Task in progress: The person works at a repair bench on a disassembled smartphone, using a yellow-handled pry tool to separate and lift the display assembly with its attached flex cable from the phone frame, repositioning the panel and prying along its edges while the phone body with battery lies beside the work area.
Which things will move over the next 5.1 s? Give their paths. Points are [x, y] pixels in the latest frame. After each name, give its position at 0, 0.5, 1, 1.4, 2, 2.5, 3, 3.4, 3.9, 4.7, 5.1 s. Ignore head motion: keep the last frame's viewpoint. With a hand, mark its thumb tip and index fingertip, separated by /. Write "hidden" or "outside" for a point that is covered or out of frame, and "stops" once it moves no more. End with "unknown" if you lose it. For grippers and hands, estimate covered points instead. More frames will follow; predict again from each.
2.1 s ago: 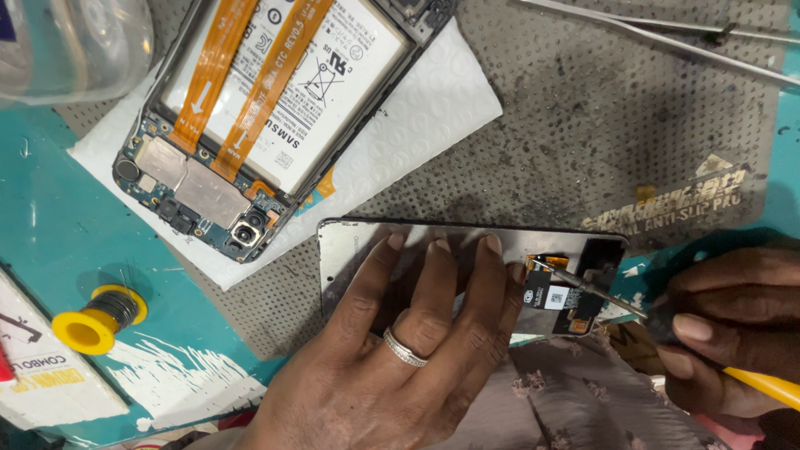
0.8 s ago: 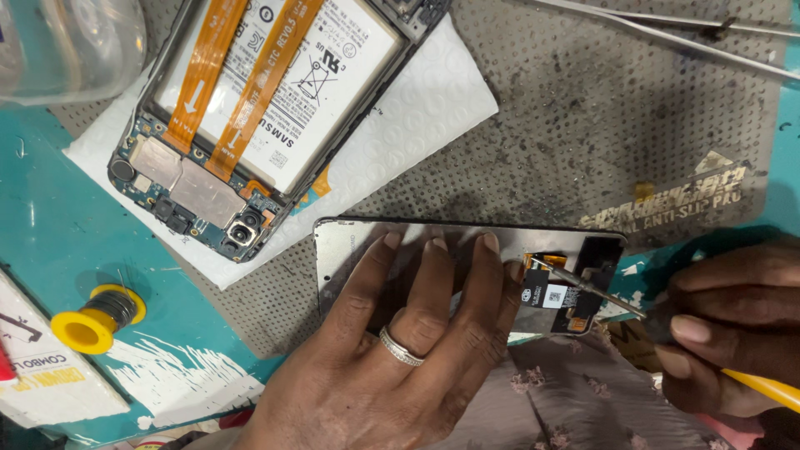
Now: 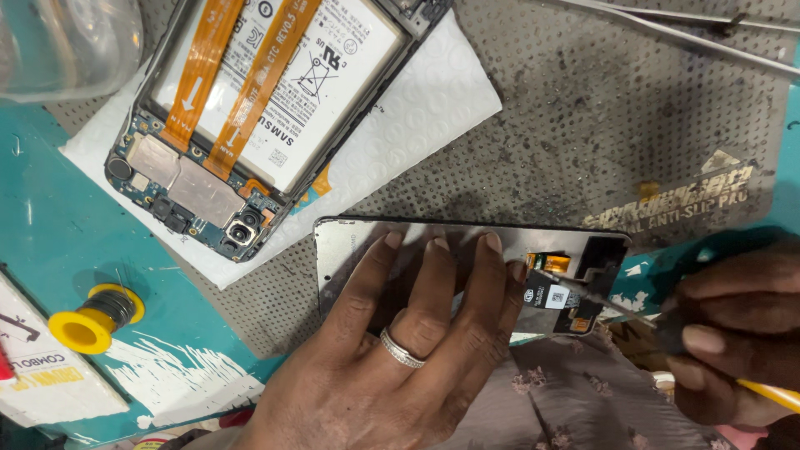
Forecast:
yellow-handled soldering iron tool: [688, 347] [686, 351] outside outside outside [799, 187] [688, 323] [648, 364] [634, 362] [624, 364] [616, 361]
phone display panel with flex cable: [470, 276] [470, 277] [465, 275] [452, 260] [500, 199] [545, 190] stops
left hand: [472, 352]/[495, 274] [474, 351]/[495, 274] [496, 316]/[540, 238] [529, 306]/[558, 243] [611, 303]/[542, 208] [471, 328]/[476, 248] [468, 354]/[468, 304] [488, 372]/[479, 282] [475, 350]/[477, 281] [486, 353]/[479, 279] [483, 354]/[480, 278]
right hand: [680, 344]/[701, 334] [681, 359]/[704, 351] outside [792, 217]/outside outside outside/[766, 211] [656, 320]/[673, 311] [616, 375]/[628, 336] [606, 357]/[636, 341] [594, 361]/[618, 342] [590, 358]/[613, 343]

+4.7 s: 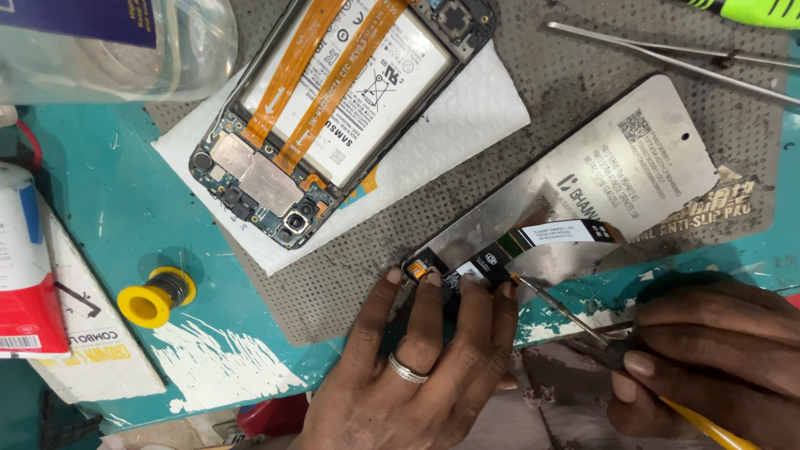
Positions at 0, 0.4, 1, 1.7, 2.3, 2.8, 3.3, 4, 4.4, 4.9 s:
yellow-handled soldering iron tool: [638, 375] [630, 372] [644, 379] [631, 373] [631, 374] [724, 368] [684, 367] [675, 372] [679, 372] [685, 370]
phone display panel with flex cable: [562, 202] [562, 202] [566, 200] [564, 200] [562, 199] [562, 206] [580, 189] [593, 188] stops
left hand: [503, 356]/[499, 283] [501, 356]/[500, 283] [489, 360]/[498, 284] [506, 369]/[497, 285] [502, 368]/[490, 285] [474, 352]/[481, 292] [516, 327]/[540, 283] [527, 332]/[542, 281] [528, 339]/[540, 283] [517, 332]/[536, 281]
right hand: [608, 372]/[632, 353] [604, 369]/[627, 354] [612, 378]/[637, 363] [601, 371]/[623, 353] [606, 379]/[628, 360] [690, 370]/[719, 345] [669, 356]/[670, 339] [658, 359]/[668, 345] [649, 364]/[656, 333] [673, 382]/[688, 341]

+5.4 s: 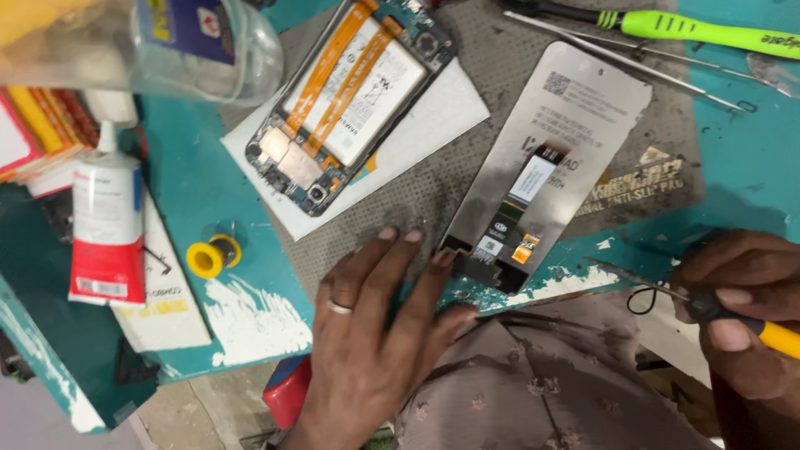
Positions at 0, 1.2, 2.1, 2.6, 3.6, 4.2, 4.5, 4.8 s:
yellow-handled soldering iron tool: [738, 320] [763, 300] [766, 294] [538, 346] [385, 339] [439, 206] [437, 220] [441, 222]
small metal blade: [775, 75] [775, 75] [775, 75] [775, 75] [746, 76] outside outside outside
left hand: [463, 306]/[441, 260] [491, 257]/[514, 212] [489, 279]/[499, 223] [545, 360]/[549, 346] [386, 362]/[412, 351] [448, 215]/[471, 224] [441, 234]/[469, 232] [444, 242]/[455, 254]
right hand: [709, 319]/[715, 299] [749, 297]/[733, 274] [755, 292]/[781, 253] [523, 355]/[558, 323] [784, 109]/outside outside outside outside

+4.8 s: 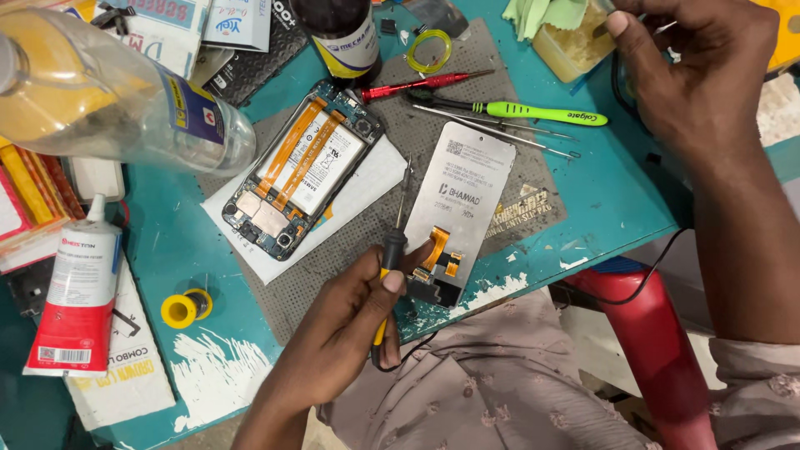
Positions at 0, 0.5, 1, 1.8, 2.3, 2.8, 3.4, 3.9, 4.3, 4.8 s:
yellow-handled soldering iron tool: [390, 262] [390, 258] [396, 255] [404, 243] [407, 241] [408, 241] [405, 272] [516, 291] [616, 282] [670, 225]
small metal blade: [604, 27] [625, 25] [602, 28] [460, 287] [453, 284] [450, 283] [602, 153] stops
left hand: [394, 276]/[406, 291] [396, 270]/[399, 293] [403, 271]/[398, 293] [411, 256]/[436, 263] [410, 255]/[434, 256] [411, 259]/[436, 257] [411, 292]/[429, 288] [524, 309]/[572, 309] [628, 346]/[640, 294] [458, 340]/[435, 293]
right hand: [635, 24]/[632, 17] [658, 14]/[650, 17] [631, 33]/[629, 30] [495, 299]/[489, 300] [505, 298]/[479, 294] [501, 297]/[482, 297] [642, 200]/[654, 181] [509, 274]/[497, 266] [676, 269]/[652, 254] [695, 239]/[658, 230]

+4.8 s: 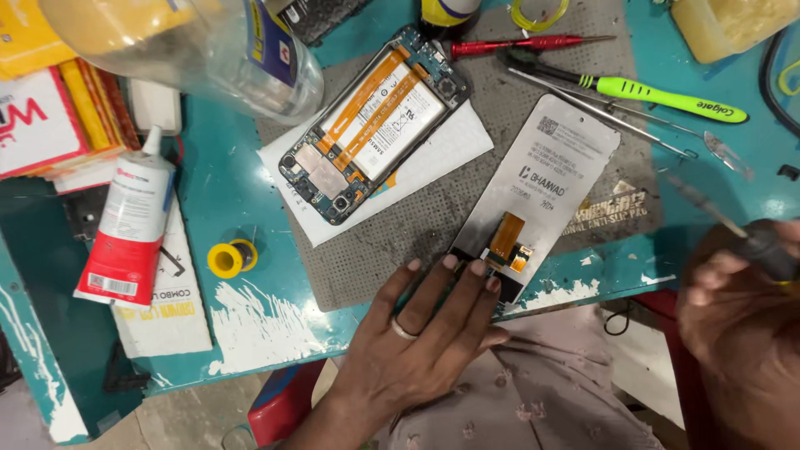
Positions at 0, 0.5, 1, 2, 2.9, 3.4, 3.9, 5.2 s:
yellow-handled soldering iron tool: [769, 250] [699, 276] [672, 312] [544, 310] [752, 261] [754, 312] [618, 365] [607, 376]
phone display panel with flex cable: [534, 200] [538, 202] [540, 202] [543, 193] [533, 202] [532, 204] [545, 201] [550, 195]
left hand: [500, 334]/[487, 283] [506, 327]/[485, 262] [498, 339]/[477, 277] [505, 343]/[486, 281] [491, 337]/[474, 276] [481, 320]/[474, 272] [473, 332]/[478, 292] [469, 335]/[477, 300]
right hand: [798, 271]/[751, 253] [742, 286]/[697, 253] [666, 325]/[652, 283] [534, 330]/[529, 284] [784, 286]/[735, 256] [771, 325]/[749, 285] [593, 362]/[609, 345] [600, 397]/[608, 376]

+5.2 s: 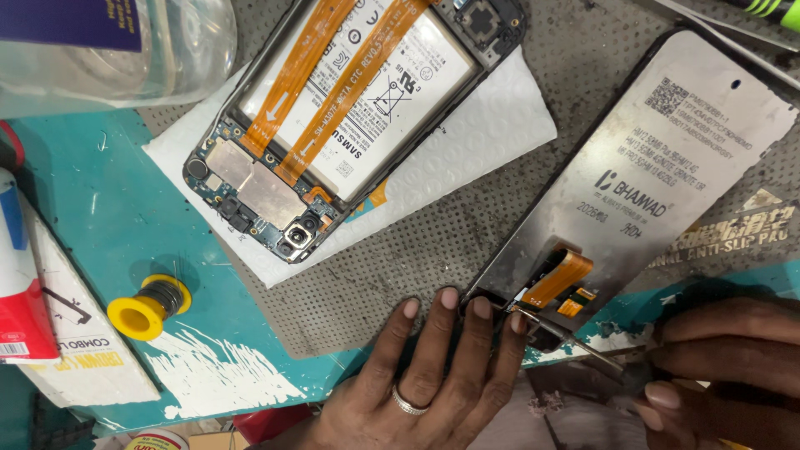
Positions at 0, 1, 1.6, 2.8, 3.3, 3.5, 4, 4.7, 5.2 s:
yellow-handled soldering iron tool: [644, 385] [646, 384] [646, 383] [648, 391] [635, 382] [643, 385] [706, 397] outside outside
phone display panel with flex cable: [625, 194] [622, 194] [620, 194] [622, 193] [619, 191] [619, 190] [614, 191] [566, 177] [562, 176]
left hand: [486, 358]/[497, 313] [485, 359]/[500, 312] [488, 358]/[503, 311] [483, 359]/[496, 315] [485, 360]/[502, 312] [486, 360]/[503, 311] [479, 354]/[495, 311] [499, 270]/[619, 253] [545, 254]/[614, 243]
right hand: [632, 405]/[648, 391] [632, 413]/[643, 392] [630, 405]/[652, 399] [640, 420]/[645, 413] [632, 417]/[639, 399] [627, 406]/[638, 398] [674, 332]/[680, 339] outside outside

